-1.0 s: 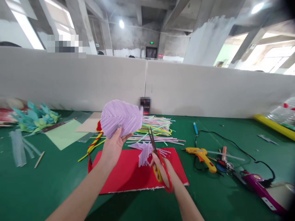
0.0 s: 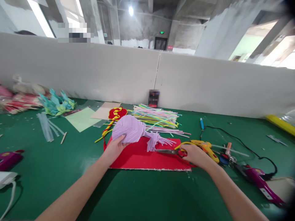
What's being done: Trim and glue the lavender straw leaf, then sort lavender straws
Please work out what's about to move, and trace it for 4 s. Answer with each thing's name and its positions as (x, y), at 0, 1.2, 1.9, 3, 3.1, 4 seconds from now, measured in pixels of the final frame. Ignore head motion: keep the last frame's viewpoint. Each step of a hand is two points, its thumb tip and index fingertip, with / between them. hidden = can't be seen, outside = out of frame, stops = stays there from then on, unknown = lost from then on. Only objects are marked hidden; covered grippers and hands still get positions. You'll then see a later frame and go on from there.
lavender straw leaf: (129, 130) (130, 132) (143, 146) (143, 144) stops
scissors with red and yellow handles: (179, 152) (175, 153) (179, 156) (182, 186) stops
lavender straw offcut: (154, 140) (152, 124) (153, 127) stops
left hand: (126, 136)/(127, 129) (127, 138)/(127, 133) (140, 146)/(141, 145) (141, 145)/(141, 142) stops
right hand: (186, 156)/(181, 154) (155, 128)/(152, 127) (172, 159)/(170, 155) (170, 179)/(168, 180) (170, 177)/(169, 179) (178, 177)/(172, 170)

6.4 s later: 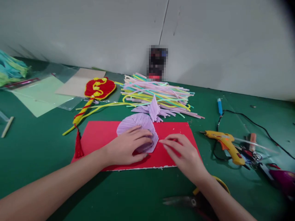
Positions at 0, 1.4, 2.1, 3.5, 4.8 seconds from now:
lavender straw leaf: (138, 130) (141, 134) (142, 134) (148, 131) (148, 128)
yellow hot glue gun: (225, 142) (235, 135) (232, 135) (195, 135) (190, 138)
left hand: (146, 153)/(154, 144) (133, 120)/(128, 118) (132, 119)/(130, 119) (154, 153)/(157, 147) (149, 147)/(155, 143)
right hand: (167, 146)/(159, 141) (236, 140)/(238, 142) (234, 140)/(234, 142) (187, 146)/(198, 141) (186, 147)/(195, 141)

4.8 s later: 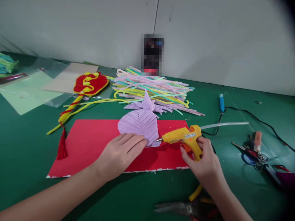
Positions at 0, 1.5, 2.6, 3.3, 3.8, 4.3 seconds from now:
yellow hot glue gun: (187, 138) (188, 138) (191, 137) (191, 142) (189, 142) (197, 139)
right hand: (183, 148)/(192, 141) (187, 149)/(194, 142) (189, 148)/(197, 142) (187, 153)/(197, 147) (186, 154)/(196, 147) (184, 150)/(202, 146)

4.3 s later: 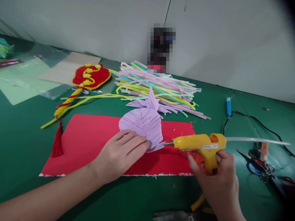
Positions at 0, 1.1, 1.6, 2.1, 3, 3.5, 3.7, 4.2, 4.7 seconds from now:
yellow hot glue gun: (204, 145) (216, 142) stops
left hand: (143, 149)/(150, 146) (143, 149)/(149, 146) (143, 152)/(150, 150) (145, 159)/(151, 152) stops
right hand: (190, 156)/(209, 152) (153, 150)/(153, 153) (155, 153)/(155, 159) (155, 153)/(158, 165) (168, 155)/(161, 148) (167, 157)/(160, 150) (164, 161)/(156, 154) (164, 160)/(155, 153) (166, 158)/(156, 150)

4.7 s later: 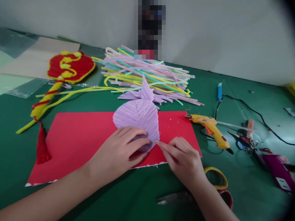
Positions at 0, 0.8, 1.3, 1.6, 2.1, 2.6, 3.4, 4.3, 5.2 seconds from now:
right hand: (165, 148)/(155, 141) (168, 143)/(160, 137) (166, 144)/(156, 137) (165, 144)/(156, 138) (166, 143)/(158, 136) (165, 143)/(157, 137) (168, 141)/(159, 135) (173, 144)/(161, 135) (175, 144)/(163, 137)

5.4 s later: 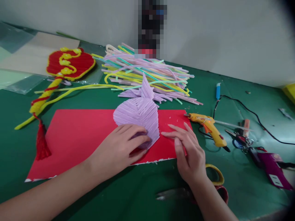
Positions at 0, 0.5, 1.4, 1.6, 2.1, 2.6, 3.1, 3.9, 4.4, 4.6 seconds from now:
right hand: (177, 141)/(166, 135) (171, 135)/(174, 133) (167, 144)/(157, 136) (167, 146)/(157, 140) (173, 140)/(170, 141) (163, 147)/(156, 139) (164, 144)/(157, 139) (170, 143)/(157, 139) (172, 140)/(160, 137) (173, 139)/(160, 137)

